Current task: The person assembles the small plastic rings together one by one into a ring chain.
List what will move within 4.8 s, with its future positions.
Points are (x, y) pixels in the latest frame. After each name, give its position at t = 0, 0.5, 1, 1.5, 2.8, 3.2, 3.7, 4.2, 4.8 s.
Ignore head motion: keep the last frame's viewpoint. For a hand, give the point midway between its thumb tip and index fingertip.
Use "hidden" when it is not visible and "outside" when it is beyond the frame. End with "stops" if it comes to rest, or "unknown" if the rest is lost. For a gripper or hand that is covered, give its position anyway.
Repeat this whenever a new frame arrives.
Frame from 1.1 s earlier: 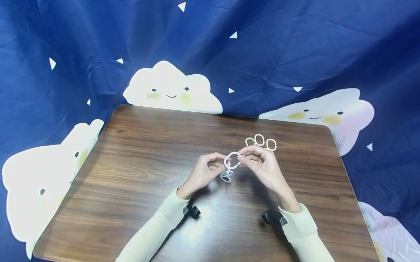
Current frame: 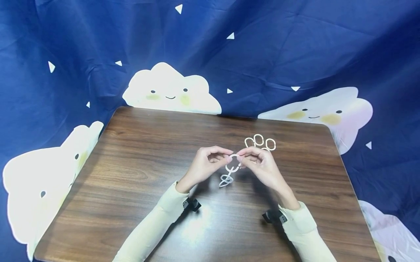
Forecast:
white plastic ring chain: (230, 170) (227, 169) (223, 167) stops
white plastic ring: (265, 152) (265, 152) (265, 152) (265, 152) (265, 154) (265, 154) (267, 157) (264, 156) (250, 149)
left hand: (236, 157) (233, 155) (228, 153) (223, 153) stops
right hand: (243, 157) (243, 155) (253, 153) (267, 151) (270, 151) (270, 153) (270, 154) (272, 150) (260, 145)

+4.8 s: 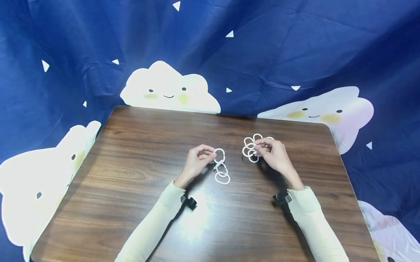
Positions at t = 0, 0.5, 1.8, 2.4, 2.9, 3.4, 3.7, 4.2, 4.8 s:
white plastic ring: (249, 150) (240, 148) (226, 150) (223, 152) stops
left hand: (220, 153) (220, 154) (221, 153) (221, 154) (221, 153) (221, 153) (221, 152) (223, 144) (226, 148)
right hand: (259, 145) (250, 143) (236, 147) (231, 149) (232, 146) stops

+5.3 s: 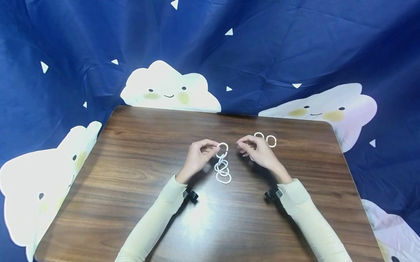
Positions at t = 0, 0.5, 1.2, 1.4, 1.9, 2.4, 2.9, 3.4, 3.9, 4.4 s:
white plastic ring: (222, 150) (220, 147) (217, 144) stops
white plastic ring: (271, 141) (271, 141) (271, 141) (271, 141) (272, 143) (273, 145) (271, 147) (264, 144) (254, 141) (241, 140)
right hand: (243, 143) (267, 137) (275, 137) (275, 137) (274, 140) (280, 139) (281, 142) (273, 140) (264, 137) (251, 136)

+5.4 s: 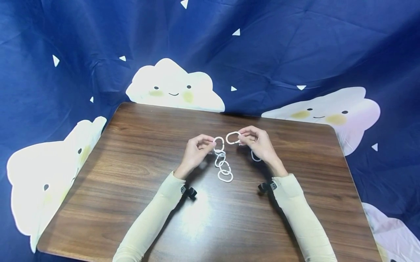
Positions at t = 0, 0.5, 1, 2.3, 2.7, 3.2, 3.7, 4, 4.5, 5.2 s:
white plastic ring: (233, 138) (227, 139) (223, 140) (221, 140) (224, 138) (228, 139) (234, 143) (237, 145) (238, 152) (236, 151)
left hand: (220, 143) (219, 142) (219, 143) (219, 144) (220, 144) (223, 145) (227, 142) (235, 143) (240, 149) (237, 150)
right hand: (244, 135) (238, 136) (233, 137) (231, 136) (234, 134) (237, 134) (242, 137) (245, 139) (244, 145) (259, 143)

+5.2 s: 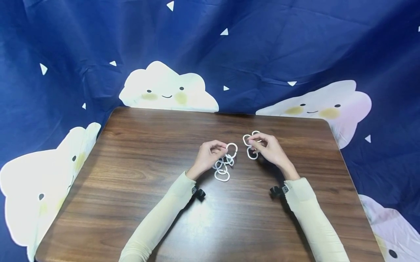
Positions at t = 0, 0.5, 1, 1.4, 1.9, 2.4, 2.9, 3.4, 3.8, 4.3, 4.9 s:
white plastic ring: (231, 150) (228, 146) (227, 143) stops
white plastic ring: (252, 153) (252, 153) (252, 153) (250, 153) (248, 156) (249, 154) (248, 144) (246, 139) (241, 137) (237, 137) (232, 138)
right hand: (253, 141) (259, 146) (257, 148) (253, 149) (250, 153) (255, 148) (255, 138) (254, 133) (251, 133) (247, 134) (242, 135)

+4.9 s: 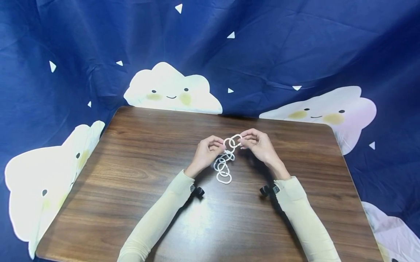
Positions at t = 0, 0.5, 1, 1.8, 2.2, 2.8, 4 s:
white plastic ring: (236, 140) (233, 141) (232, 142) (231, 140) (234, 141) (240, 145) (243, 150)
left hand: (229, 145) (229, 146) (229, 146) (231, 147) (232, 148) (235, 150) (243, 150)

